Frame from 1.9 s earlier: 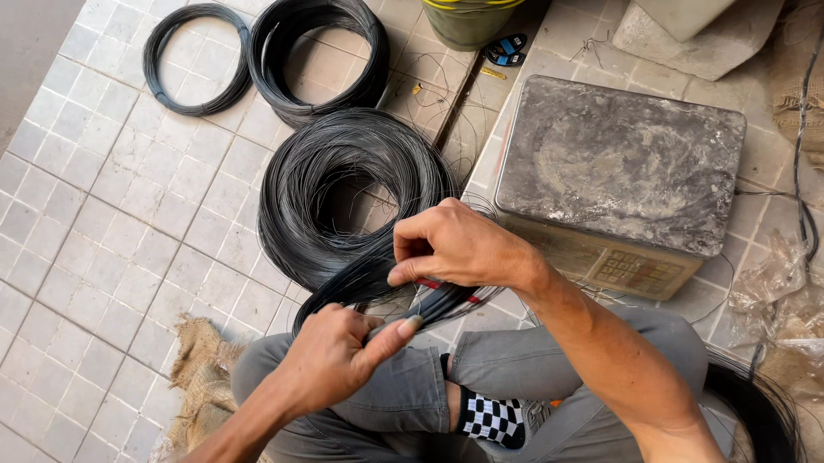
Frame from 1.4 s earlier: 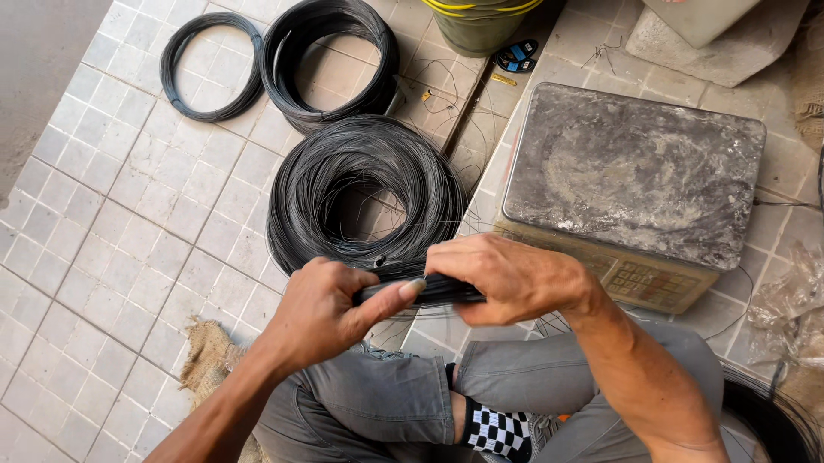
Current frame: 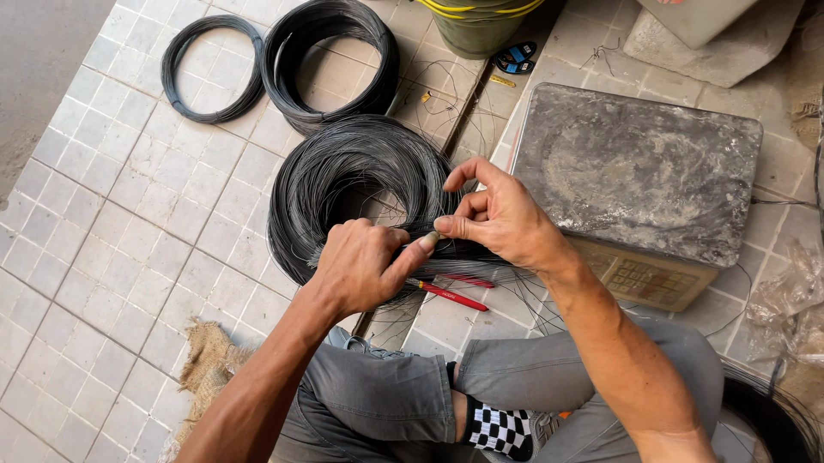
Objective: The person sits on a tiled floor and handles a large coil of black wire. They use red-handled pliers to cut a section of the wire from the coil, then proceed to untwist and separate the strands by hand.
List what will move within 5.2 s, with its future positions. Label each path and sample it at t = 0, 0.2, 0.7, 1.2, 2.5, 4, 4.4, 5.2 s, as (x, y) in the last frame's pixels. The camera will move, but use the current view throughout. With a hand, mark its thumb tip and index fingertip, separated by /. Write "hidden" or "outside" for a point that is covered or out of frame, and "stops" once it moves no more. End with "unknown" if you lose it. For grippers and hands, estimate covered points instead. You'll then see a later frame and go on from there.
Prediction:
left hand: (435, 243)/(391, 272) (427, 240)/(388, 269) (417, 229)/(379, 259) (426, 234)/(393, 259) (419, 244)/(383, 263) (424, 243)/(388, 261) (423, 236)/(386, 257) (423, 248)/(388, 264)
right hand: (436, 226)/(445, 190) (429, 225)/(437, 225) (431, 258)/(432, 235) (442, 225)/(437, 202) (426, 279)/(422, 249) (435, 246)/(453, 186) (433, 236)/(444, 221) (429, 291)/(440, 269)

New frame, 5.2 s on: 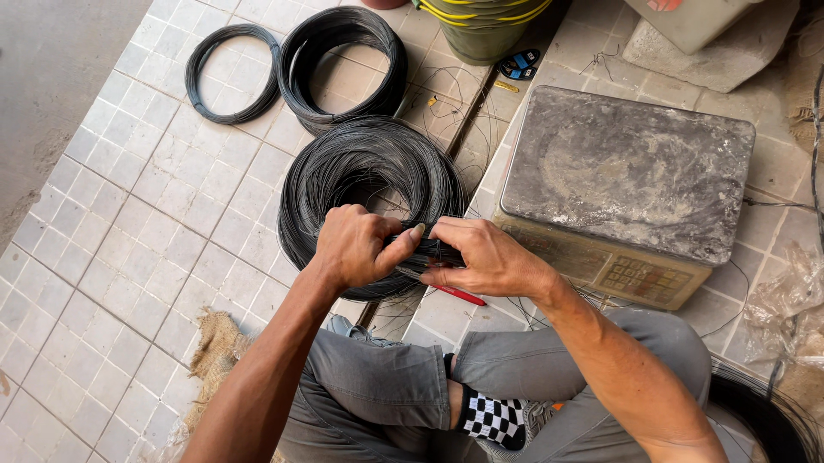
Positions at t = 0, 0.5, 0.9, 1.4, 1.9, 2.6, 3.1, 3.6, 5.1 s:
medium coil of thin black wire: (412, 250) (413, 247) (422, 253) (411, 235) (385, 187) (399, 171) (394, 172) (360, 246) (371, 240)
left hand: (419, 236)/(386, 251) (421, 232)/(386, 247) (427, 239)/(391, 252) (330, 243)/(221, 180) (295, 185)/(268, 167) (269, 205)/(281, 205) (274, 201)/(345, 186) (356, 211)/(334, 267) (338, 242)/(282, 239)
right hand: (424, 278)/(436, 257) (423, 257)/(429, 245) (427, 269)/(430, 250) (448, 236)/(465, 245) (513, 218)/(525, 235) (505, 212)/(524, 234) (456, 233)/(473, 259) (383, 368)/(394, 326) (418, 236)/(437, 227)

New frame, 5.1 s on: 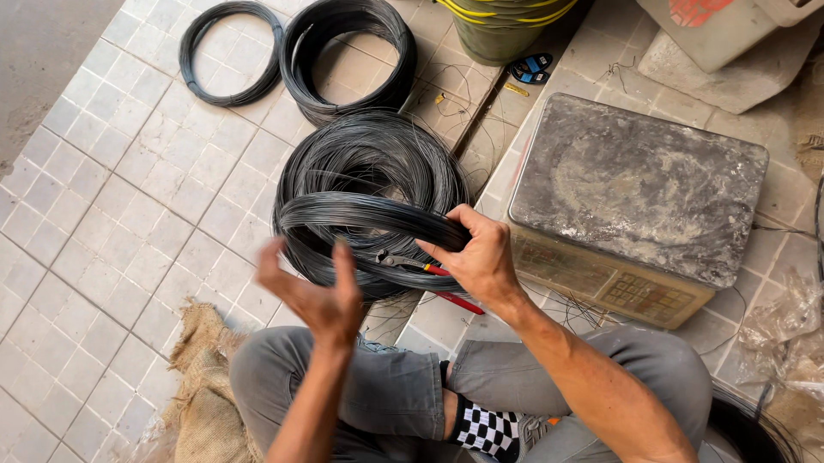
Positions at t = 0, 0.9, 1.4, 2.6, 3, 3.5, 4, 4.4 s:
medium coil of thin black wire: (373, 242) (400, 244) (362, 241) (394, 245) (400, 245) (405, 248) (409, 248) (398, 240)
left hand: (339, 242)/(280, 237) (468, 307)/(466, 319) (399, 278)/(415, 289) (445, 327)/(439, 312) (450, 329)/(444, 314) (455, 331)/(448, 318) (461, 333)/(455, 321) (447, 306)/(434, 317)
right hand: (422, 241)/(442, 233) (445, 212)/(432, 198) (447, 197)/(428, 198) (408, 238)/(420, 199) (423, 219)/(432, 207) (431, 212)/(434, 198) (440, 213)/(442, 218) (451, 209)/(442, 218)

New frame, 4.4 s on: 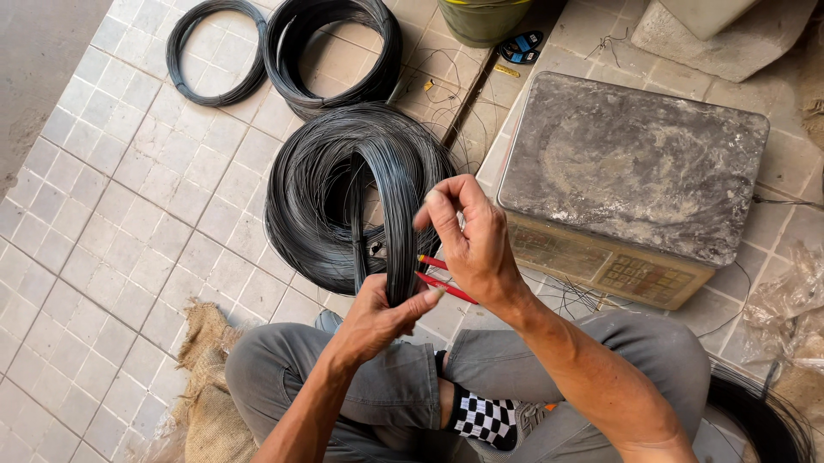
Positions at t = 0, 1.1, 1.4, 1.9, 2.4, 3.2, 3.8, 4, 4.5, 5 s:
medium coil of thin black wire: (386, 231) (327, 238) (348, 246) (364, 239) (362, 232) (383, 228) (377, 227) stops
left hand: (439, 295)/(426, 308) (382, 309)/(355, 289) (418, 295)/(369, 258) (388, 210)/(373, 218) (388, 190)/(402, 141) (404, 191)/(381, 238) (401, 193)/(387, 231) (406, 198)/(391, 232) (399, 195)/(385, 229) (395, 193)/(379, 228)
right hand: (432, 197)/(425, 207) (396, 249)/(396, 240) (390, 234)/(399, 230) (404, 250)/(392, 233) (392, 248)/(396, 211) (422, 205)/(421, 205) (419, 202)/(420, 210) (427, 268)/(429, 237) (412, 240)/(413, 217) (415, 208)/(435, 188)

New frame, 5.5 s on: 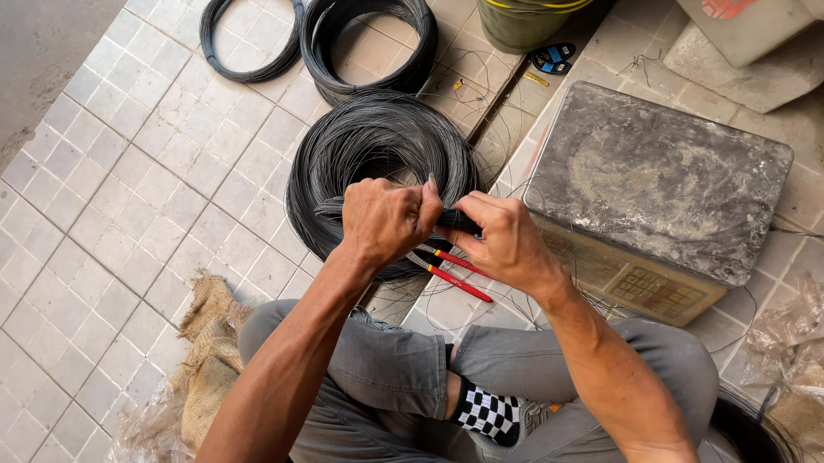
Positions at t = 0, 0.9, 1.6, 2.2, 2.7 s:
medium coil of thin black wire: (406, 216) (401, 216) (403, 221) (423, 182) (423, 198)
left hand: (430, 185)/(412, 221) (425, 182)/(406, 215) (419, 185)/(399, 220) (350, 172)/(334, 158) (370, 176)/(357, 185)
right hand: (439, 228)/(448, 219) (441, 221)/(445, 197) (433, 224)/(435, 206) (502, 183)/(522, 181) (470, 184)/(495, 188)

